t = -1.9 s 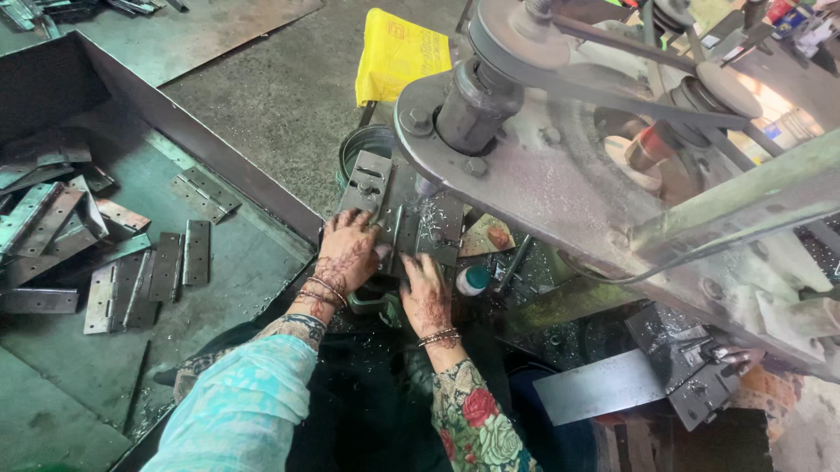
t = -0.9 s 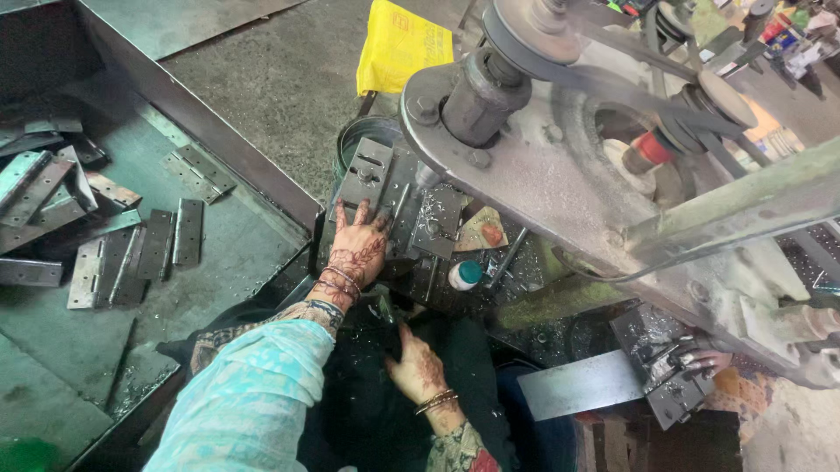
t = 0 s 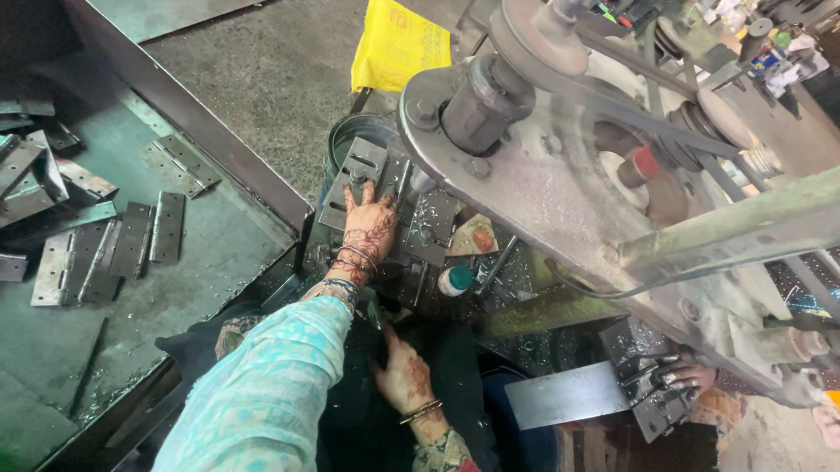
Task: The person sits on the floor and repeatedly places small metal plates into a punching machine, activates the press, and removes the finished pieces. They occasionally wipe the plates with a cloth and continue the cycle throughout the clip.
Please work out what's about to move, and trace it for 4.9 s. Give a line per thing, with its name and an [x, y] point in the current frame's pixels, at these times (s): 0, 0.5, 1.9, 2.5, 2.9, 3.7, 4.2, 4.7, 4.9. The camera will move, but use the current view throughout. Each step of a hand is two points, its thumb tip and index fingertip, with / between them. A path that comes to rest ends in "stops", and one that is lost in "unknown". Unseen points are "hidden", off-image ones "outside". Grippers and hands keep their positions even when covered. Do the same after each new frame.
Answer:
steel hinge plate: [134, 240] [134, 240] [125, 223] [148, 260] [184, 284] [415, 234] [412, 205] [402, 206] [400, 208]
steel hinge plate: [101, 262] [101, 262] [101, 262] [126, 269] [138, 272] stops
dark machine lever handle: [379, 345] [385, 337] [395, 327] [393, 327] [391, 322] [385, 327] [382, 334] [381, 338] [382, 327]
left hand: [388, 218]/[395, 207] [389, 227]/[389, 210] [174, 244]/[164, 228] [179, 287]/[180, 265] [191, 309]/[192, 286] [373, 277]/[389, 241] [377, 250]/[387, 235] stops
right hand: [371, 361]/[388, 323] [376, 353]/[395, 317] [381, 337]/[391, 308] [380, 337]/[390, 306] [381, 339]/[391, 307] [378, 345]/[390, 313] [374, 357]/[390, 316] [373, 358]/[390, 316] [375, 350]/[392, 313]

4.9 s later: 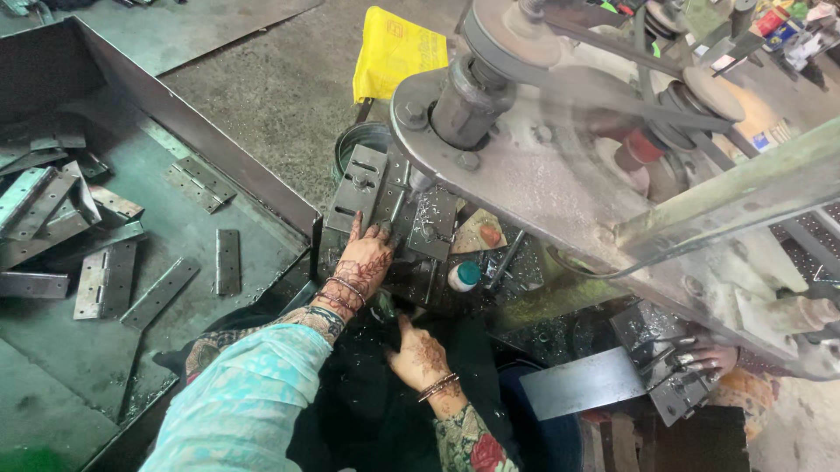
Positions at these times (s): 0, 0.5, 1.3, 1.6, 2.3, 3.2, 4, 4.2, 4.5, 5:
steel hinge plate: [395, 212] [398, 213] [399, 190] [401, 186] [407, 180] [395, 233] [434, 236] [400, 240] [396, 230] [396, 222]
dark machine lever handle: [392, 332] [392, 344] [393, 336] [384, 358] [383, 353] [393, 334] [405, 356] [405, 356] [405, 356] [383, 361]
left hand: [384, 254]/[392, 244] [382, 248]/[383, 233] [389, 226]/[393, 217] [390, 229]/[394, 216] [393, 211]/[394, 198] [374, 274]/[374, 265] [398, 222]/[404, 214] [359, 212]/[365, 190] [388, 278]/[386, 240] [382, 261]/[388, 236]
right hand: [386, 354]/[401, 317] [385, 365]/[402, 323] [389, 354]/[399, 319] [376, 381]/[391, 340] [375, 373]/[391, 334] [386, 349]/[401, 313] [456, 265]/[469, 256] [421, 277]/[426, 266] [395, 285]/[399, 259] [376, 379]/[395, 332]

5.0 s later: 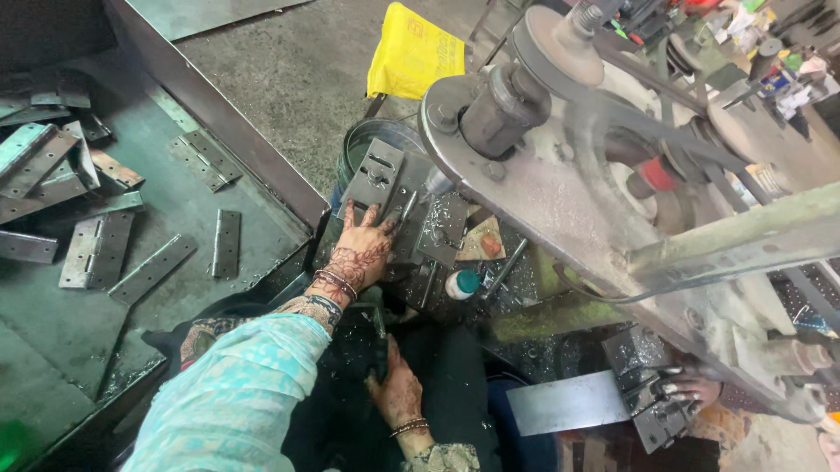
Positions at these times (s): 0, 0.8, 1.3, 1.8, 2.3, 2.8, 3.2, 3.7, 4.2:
steel hinge plate: [404, 216] [406, 195] [410, 182] [411, 185] [416, 171] hidden hidden hidden hidden
steel hinge plate: [226, 244] [226, 244] [226, 244] [226, 244] [226, 244] [226, 244] [226, 244] [231, 227] [223, 237]
dark machine lever handle: [379, 355] [379, 352] [378, 348] [383, 342] [376, 357] [391, 328] stops
left hand: [387, 254]/[394, 230] [388, 235]/[391, 223] [396, 221]/[401, 206] [395, 233]/[394, 221] [399, 216]/[401, 194] [287, 235]/[283, 211] [217, 286]/[206, 265] [242, 254]/[229, 237] [215, 257]/[187, 235]
right hand: [369, 372]/[392, 327] [367, 375]/[388, 330] [373, 372]/[390, 326] [377, 360]/[393, 321] [364, 373]/[387, 332] [385, 339]/[395, 305] stops

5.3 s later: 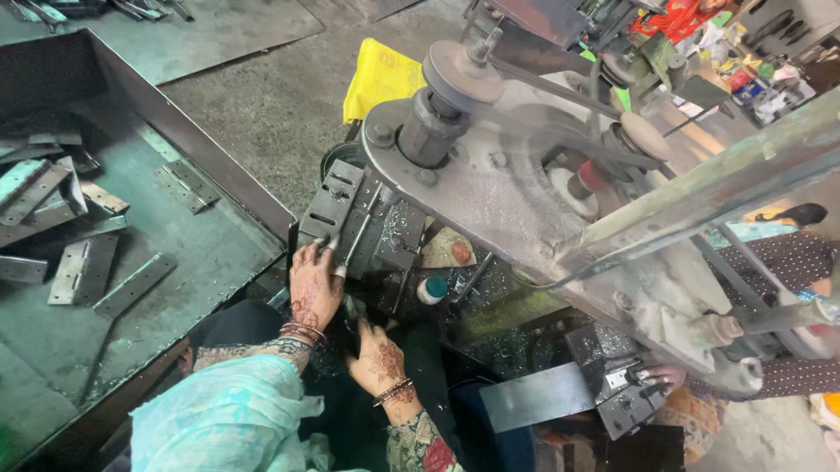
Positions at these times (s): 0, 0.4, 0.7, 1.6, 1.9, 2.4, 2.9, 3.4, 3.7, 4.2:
dark machine lever handle: [353, 338] [346, 336] [336, 362] [343, 347] [337, 349] [321, 356] stops
grey tape finger cap: hidden hidden hidden [358, 315] [362, 337] [431, 357] [417, 354] [385, 354] [366, 351] [392, 372]
left hand: [340, 272]/[332, 240] [338, 264]/[347, 247] [339, 265]/[346, 246] [311, 312]/[339, 297] [322, 354]/[362, 338] [289, 391]/[354, 354] [364, 392]/[372, 345] [363, 372]/[362, 356] [341, 378]/[353, 352] [378, 413]/[385, 372]
right hand: [347, 356]/[361, 317] [345, 355]/[362, 311] [329, 383]/[352, 337] [351, 336]/[361, 314] [385, 361]/[400, 322] [438, 370]/[450, 344] [411, 374]/[458, 328] [439, 384]/[450, 364] [421, 383]/[432, 367] [398, 386]/[419, 345]

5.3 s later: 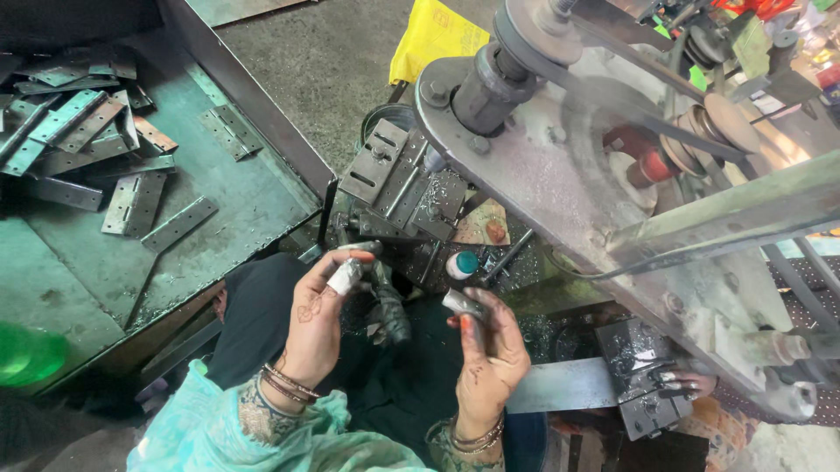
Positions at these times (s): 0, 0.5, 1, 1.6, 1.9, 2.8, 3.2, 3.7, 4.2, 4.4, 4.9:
steel hinge plate: [406, 194] [406, 194] [406, 194] [407, 195] [405, 196] [405, 184] [412, 174] [414, 165] [419, 168] [406, 179] [399, 209]
dark machine lever handle: [394, 315] [394, 315] [394, 315] [394, 315] [381, 300] [368, 315] [363, 320] [375, 300] [372, 319] [376, 302] [380, 300]
grey tape finger cap: [465, 305] [451, 301] [424, 323] hidden hidden hidden hidden hidden hidden hidden hidden
left hand: [354, 269]/[369, 260] [374, 302]/[371, 272] [420, 370]/[426, 322] [390, 236]/[392, 214] [384, 233]/[388, 221] [386, 210]/[393, 195] [398, 204]/[404, 196] [397, 195]/[401, 181] [402, 194]/[407, 179] [392, 220]/[392, 208] [375, 242]/[380, 228]
right hand: [459, 316]/[474, 292] [450, 316]/[457, 290] [430, 331]/[431, 302] [391, 326]/[403, 287] [376, 326]/[393, 285] [365, 331]/[385, 299] [356, 341]/[382, 301] [373, 320]/[389, 288] [364, 331]/[387, 299] [371, 317]/[390, 288] [372, 318]/[390, 288]

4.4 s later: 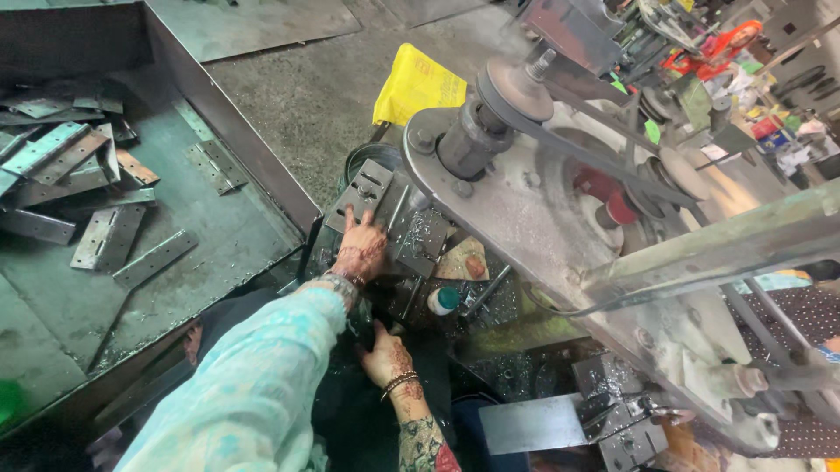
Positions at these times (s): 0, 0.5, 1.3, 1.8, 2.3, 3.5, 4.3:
steel hinge plate: [395, 210] [390, 239] [394, 244] [389, 228] [395, 220] [402, 202] hidden
dark machine lever handle: [365, 332] [369, 329] [377, 347] [363, 331] [361, 340] [352, 351] [372, 322]
left hand: [381, 249]/[381, 237] [364, 271]/[370, 257] [354, 227]/[358, 201] [366, 260]/[373, 247] [374, 247]/[380, 233] [384, 223]/[392, 210] [339, 233]/[334, 207]
right hand: [359, 346]/[378, 316] [360, 347]/[378, 317] [413, 274]/[421, 258] [355, 353]/[378, 318] [354, 359]/[374, 323] [343, 369]/[366, 331] [367, 341]/[379, 314]

